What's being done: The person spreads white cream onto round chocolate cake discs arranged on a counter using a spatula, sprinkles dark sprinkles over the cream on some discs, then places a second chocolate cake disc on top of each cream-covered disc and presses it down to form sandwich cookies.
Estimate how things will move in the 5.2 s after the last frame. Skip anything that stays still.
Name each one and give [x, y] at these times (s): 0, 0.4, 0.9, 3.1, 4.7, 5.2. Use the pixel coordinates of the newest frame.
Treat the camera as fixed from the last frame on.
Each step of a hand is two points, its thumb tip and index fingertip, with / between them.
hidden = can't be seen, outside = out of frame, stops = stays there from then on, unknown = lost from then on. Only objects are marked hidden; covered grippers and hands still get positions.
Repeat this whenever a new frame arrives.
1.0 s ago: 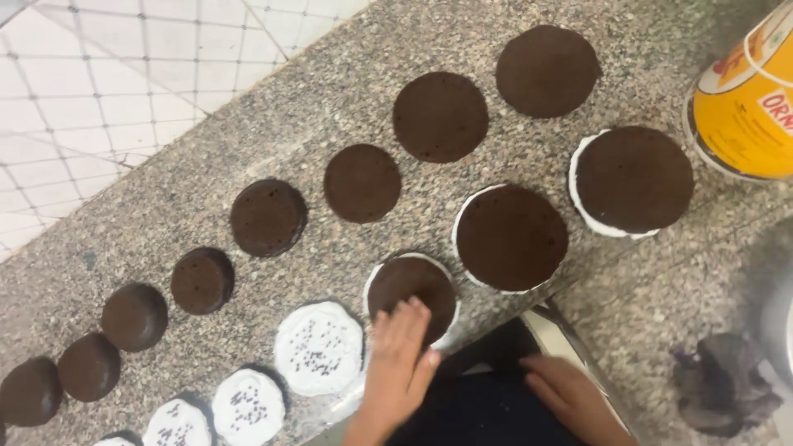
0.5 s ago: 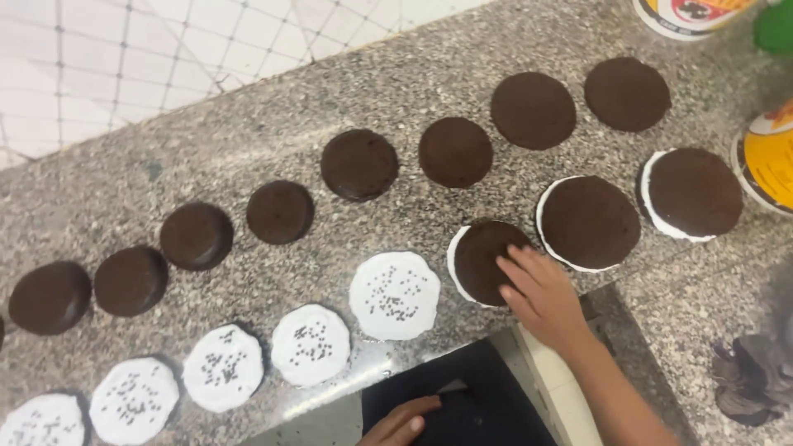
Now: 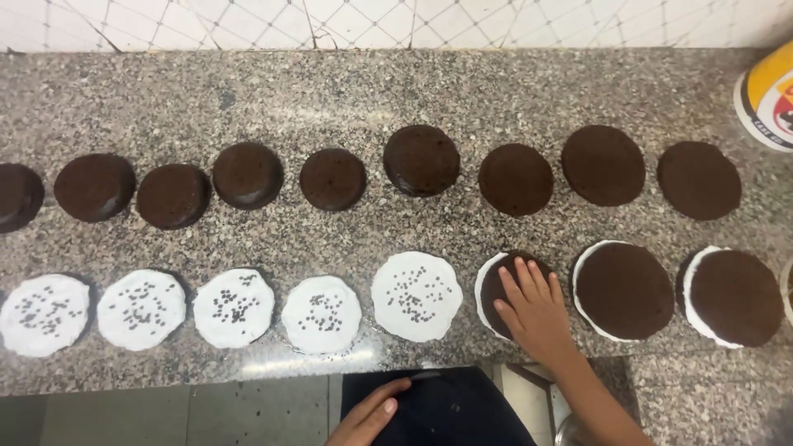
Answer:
round chocolate cake disc: [421, 159] [421, 159] [421, 159] [442, 214] hidden hidden
left hand: [391, 397]/[405, 384] [406, 387]/[417, 377] [403, 383]/[415, 374] [349, 408]/[339, 402] outside [339, 445]/outside
right hand: [499, 305]/[504, 270] [496, 306]/[498, 272] [493, 306]/[491, 276] [445, 214]/[446, 184] unknown

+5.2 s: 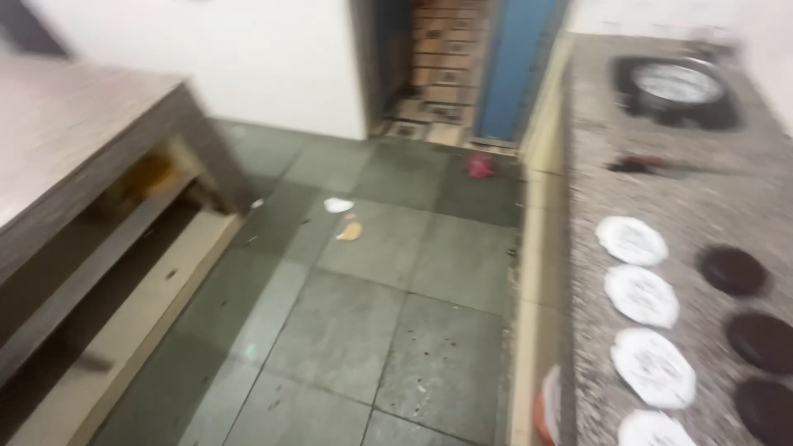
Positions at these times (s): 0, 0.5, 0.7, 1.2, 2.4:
left hand: outside/[498, 430] [531, 423]/[531, 388] outside outside outside

